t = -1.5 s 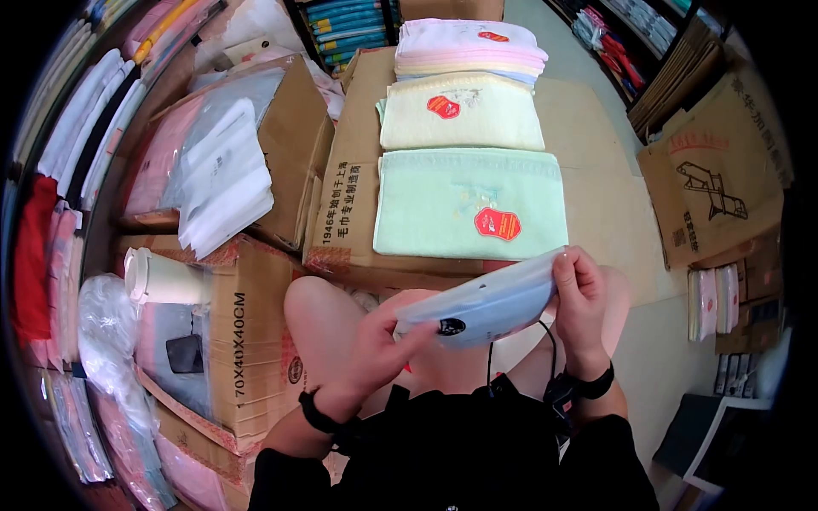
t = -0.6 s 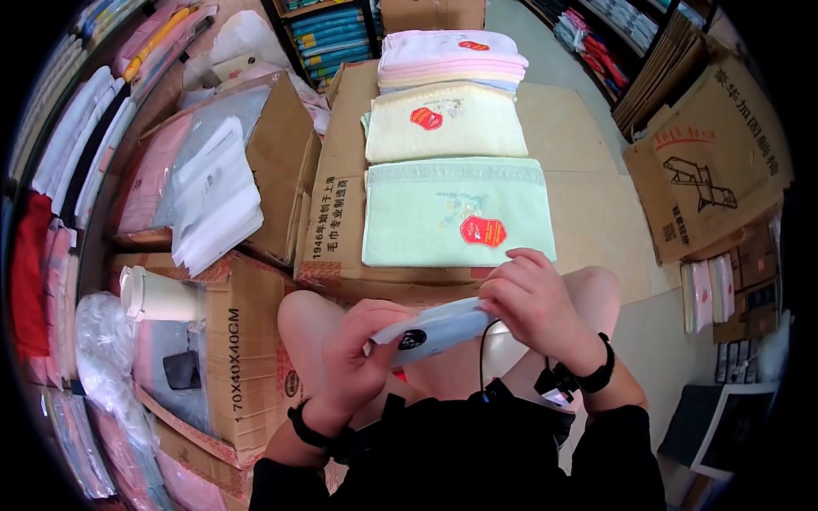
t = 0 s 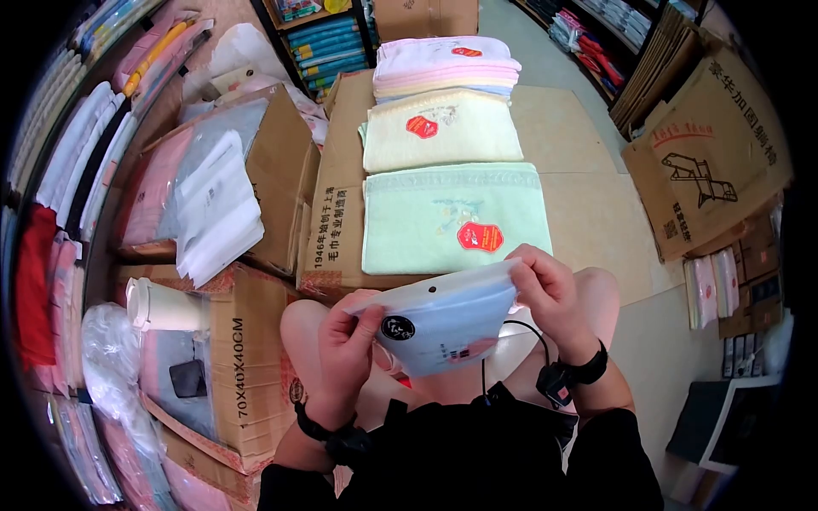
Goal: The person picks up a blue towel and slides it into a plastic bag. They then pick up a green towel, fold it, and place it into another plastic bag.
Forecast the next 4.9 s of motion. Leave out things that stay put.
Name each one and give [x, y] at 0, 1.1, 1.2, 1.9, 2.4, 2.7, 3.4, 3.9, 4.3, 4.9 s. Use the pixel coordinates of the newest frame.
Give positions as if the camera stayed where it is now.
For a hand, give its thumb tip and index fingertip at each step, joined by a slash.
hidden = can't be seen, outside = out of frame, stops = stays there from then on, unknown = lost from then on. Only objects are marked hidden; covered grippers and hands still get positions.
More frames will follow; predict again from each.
blue towel in plastic bag: [445, 319] [460, 306] [457, 315] [450, 254] [457, 195] [239, 25] [244, 85] stops
light green towel: [455, 217] [455, 217] [455, 217] [455, 217] [455, 217] [455, 217] [455, 217] [455, 217] [457, 216] [499, 118]
left hand: [377, 305]/[383, 297] [409, 319]/[416, 296] [398, 301]/[409, 289] [431, 313]/[438, 295] [410, 329]/[420, 300] [377, 335]/[394, 313] [228, 236]/[215, 225] [332, 252]/[322, 244] [372, 251]/[368, 246] [416, 224]/[428, 224]
right hand: [508, 266]/[509, 277] [533, 240]/[520, 255] [526, 244]/[513, 258] [481, 245]/[469, 237] [464, 232]/[458, 207] [221, 37]/[233, 19] [472, 209]/[461, 212] [439, 282]/[437, 248] [392, 262]/[389, 239] [581, 79]/[550, 69]

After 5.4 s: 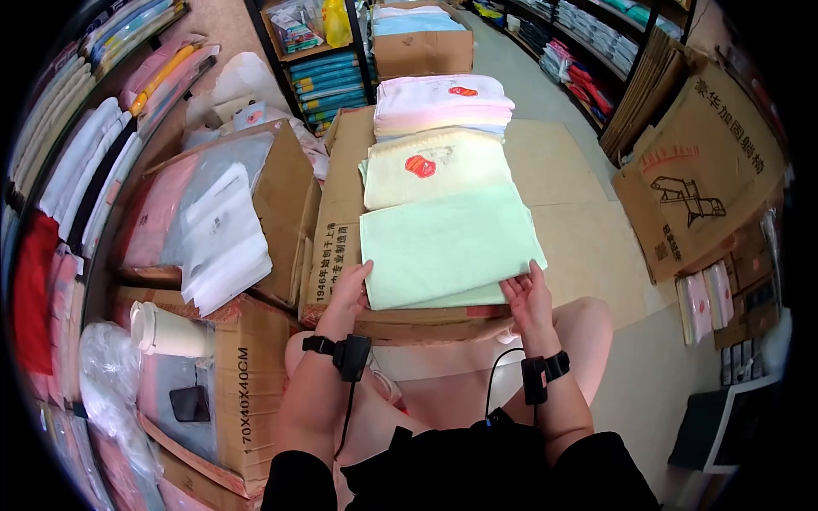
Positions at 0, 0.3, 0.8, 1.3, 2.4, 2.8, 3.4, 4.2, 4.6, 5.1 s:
light green towel: [450, 247] [453, 245] [450, 249] [430, 250] [445, 251] [460, 244] [446, 248] [462, 254] [452, 244] [452, 249]
left hand: [372, 258]/[378, 260] [379, 263]/[384, 264] [373, 263]/[381, 261] [387, 260]/[383, 248] [417, 266]/[411, 244] [458, 286]/[456, 255] [412, 244]/[408, 223] [452, 284]/[437, 245] [472, 293]/[473, 253] [454, 267]/[449, 241]
right hand: [529, 261]/[518, 257] [525, 249]/[524, 241] [505, 263]/[514, 241] [452, 288]/[439, 258] [484, 258]/[486, 248] [491, 264]/[495, 241] [467, 283]/[452, 256] [501, 265]/[497, 239] [488, 280]/[475, 251] [483, 276]/[471, 249]

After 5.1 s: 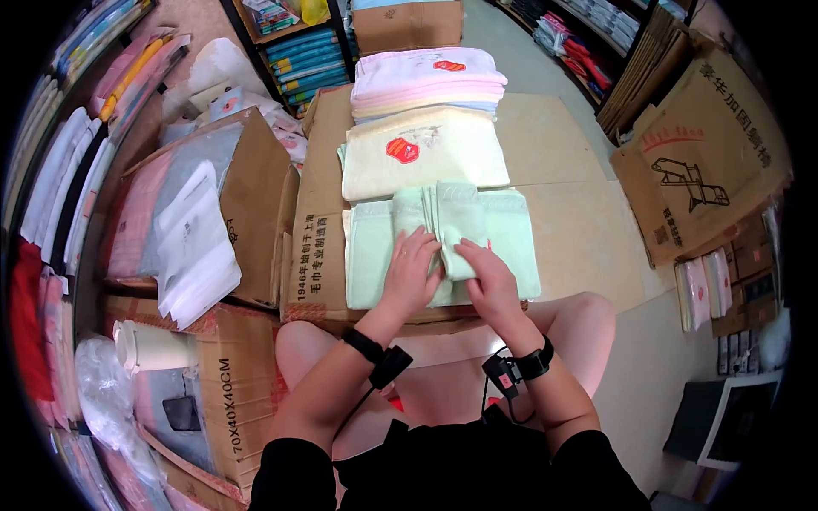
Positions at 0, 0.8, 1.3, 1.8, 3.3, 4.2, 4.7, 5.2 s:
light green towel: [440, 239] [438, 246] [437, 248] [470, 297] [474, 248] [490, 228] [475, 246] [469, 255]
left hand: [440, 265]/[434, 236] [449, 231]/[447, 198] [434, 237]/[383, 207] [463, 313]/[469, 262] [426, 228]/[433, 229] [448, 221]/[433, 198] [442, 235]/[438, 238] [442, 275]/[425, 266]
right hand: [472, 276]/[457, 247] [450, 302]/[439, 271] [474, 285]/[469, 280] [489, 272]/[495, 218] [524, 232]/[524, 222] [542, 213]/[562, 189] [516, 222]/[539, 199] [457, 252]/[458, 219]

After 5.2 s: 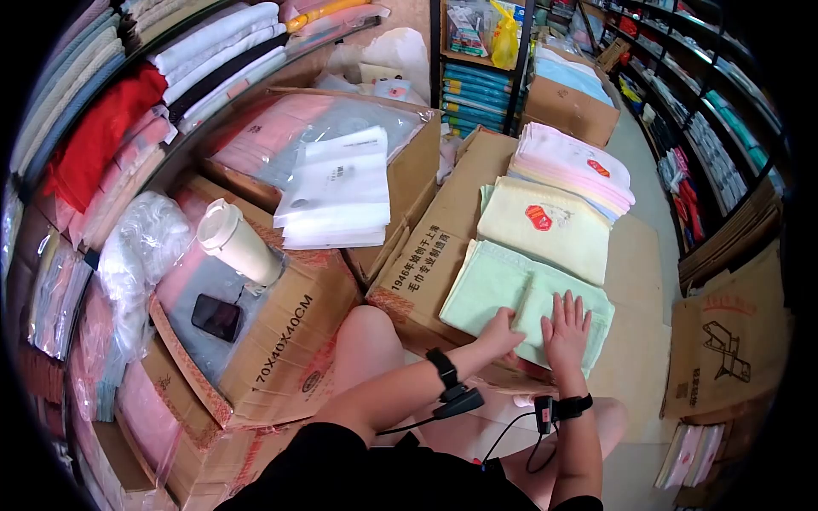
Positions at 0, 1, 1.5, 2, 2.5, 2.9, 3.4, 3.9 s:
frosted plastic bag: [336, 183] [339, 180] [352, 184] [360, 211] [469, 346] [482, 365] [509, 332] [509, 309]
left hand: [527, 329]/[514, 316] [322, 209]/[330, 206] [339, 201]/[321, 203] [379, 229]/[379, 235] [503, 347]/[493, 360] [489, 337]/[483, 353] [491, 353]/[483, 348] [493, 353]/[489, 350]
right hand: [545, 317]/[559, 292] [544, 322]/[553, 304] [543, 329]/[546, 315] [529, 333]/[530, 324] [494, 367]/[491, 368] [518, 356]/[501, 357] [527, 360]/[521, 363] [501, 375]/[503, 359]

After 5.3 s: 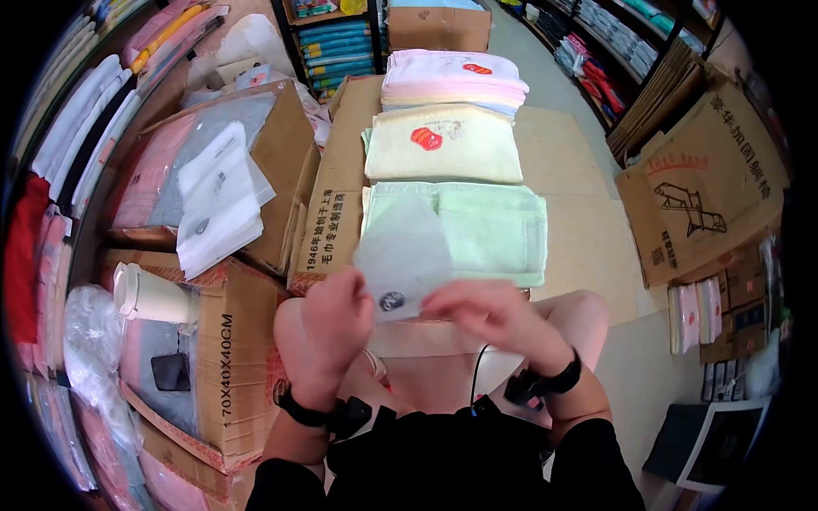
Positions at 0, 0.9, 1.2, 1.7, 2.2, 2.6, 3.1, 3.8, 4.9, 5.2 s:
light green towel: [492, 231] [492, 223] [491, 236] [492, 224] [492, 222] [504, 216] [486, 252] [486, 260] [483, 294] [483, 281]
frosted plastic bag: [403, 255] [381, 252] [384, 249] [391, 237] [406, 236] [398, 229] [409, 204] [387, 216] [404, 206] [415, 222]
left hand: [363, 293]/[358, 287] [371, 291]/[366, 285] [379, 290]/[372, 283] [375, 264]/[367, 259] [379, 256]/[370, 249] [374, 246]/[364, 240] [414, 227]/[407, 224] [445, 276]/[451, 263] [418, 257]/[412, 253] [427, 269]/[419, 271]
right hand: [455, 315]/[432, 303] [487, 220]/[482, 185] [472, 244]/[461, 202] [472, 243]/[472, 183] [476, 254]/[471, 186] [503, 229]/[502, 167] [489, 278]/[469, 214] [476, 282]/[468, 229] [477, 294]/[468, 239] [480, 280]/[483, 225]

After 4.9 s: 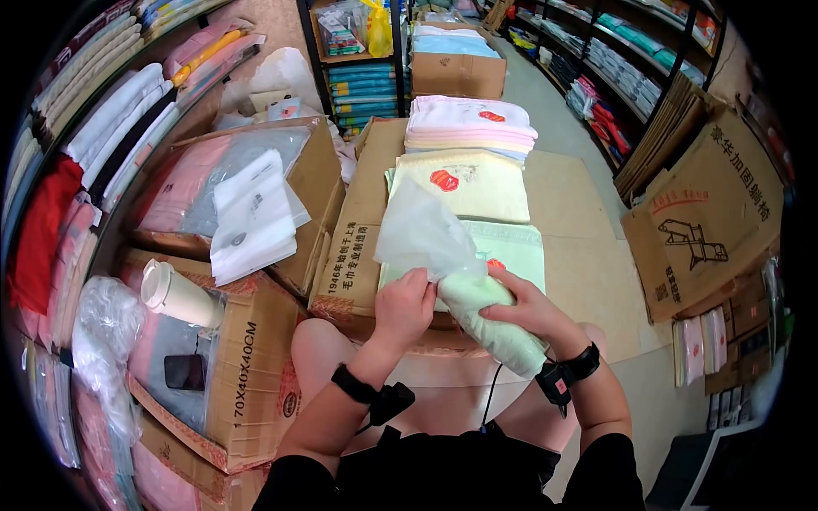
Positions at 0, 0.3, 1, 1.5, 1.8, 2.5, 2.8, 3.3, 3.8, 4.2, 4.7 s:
light green towel: [489, 317] [490, 306] [497, 267] [480, 264] [477, 270] [465, 265] [458, 256] [443, 267] [460, 264] [456, 258] [452, 273]
frosted plastic bag: [424, 236] [433, 251] [421, 237] [407, 258] [406, 256] [392, 223] [426, 211] [407, 228] [429, 208] [426, 194] [416, 217]
left hand: [434, 281]/[429, 277] [441, 292]/[434, 293] [466, 300]/[458, 293] [447, 273]/[441, 266] [448, 272]/[440, 266] [460, 261]/[457, 256] [434, 279]/[414, 267] [429, 292]/[423, 291] [410, 257]/[402, 243] [440, 284]/[433, 276] [414, 266]/[409, 261]
right hand: [485, 314]/[478, 267] [487, 303]/[492, 256] [482, 280]/[489, 223] [469, 303]/[472, 244] [490, 307]/[494, 259] [470, 298]/[468, 270] [482, 288]/[498, 258] [470, 288]/[474, 271] [492, 275]/[485, 265] [490, 268]/[478, 262] [481, 281]/[460, 282]

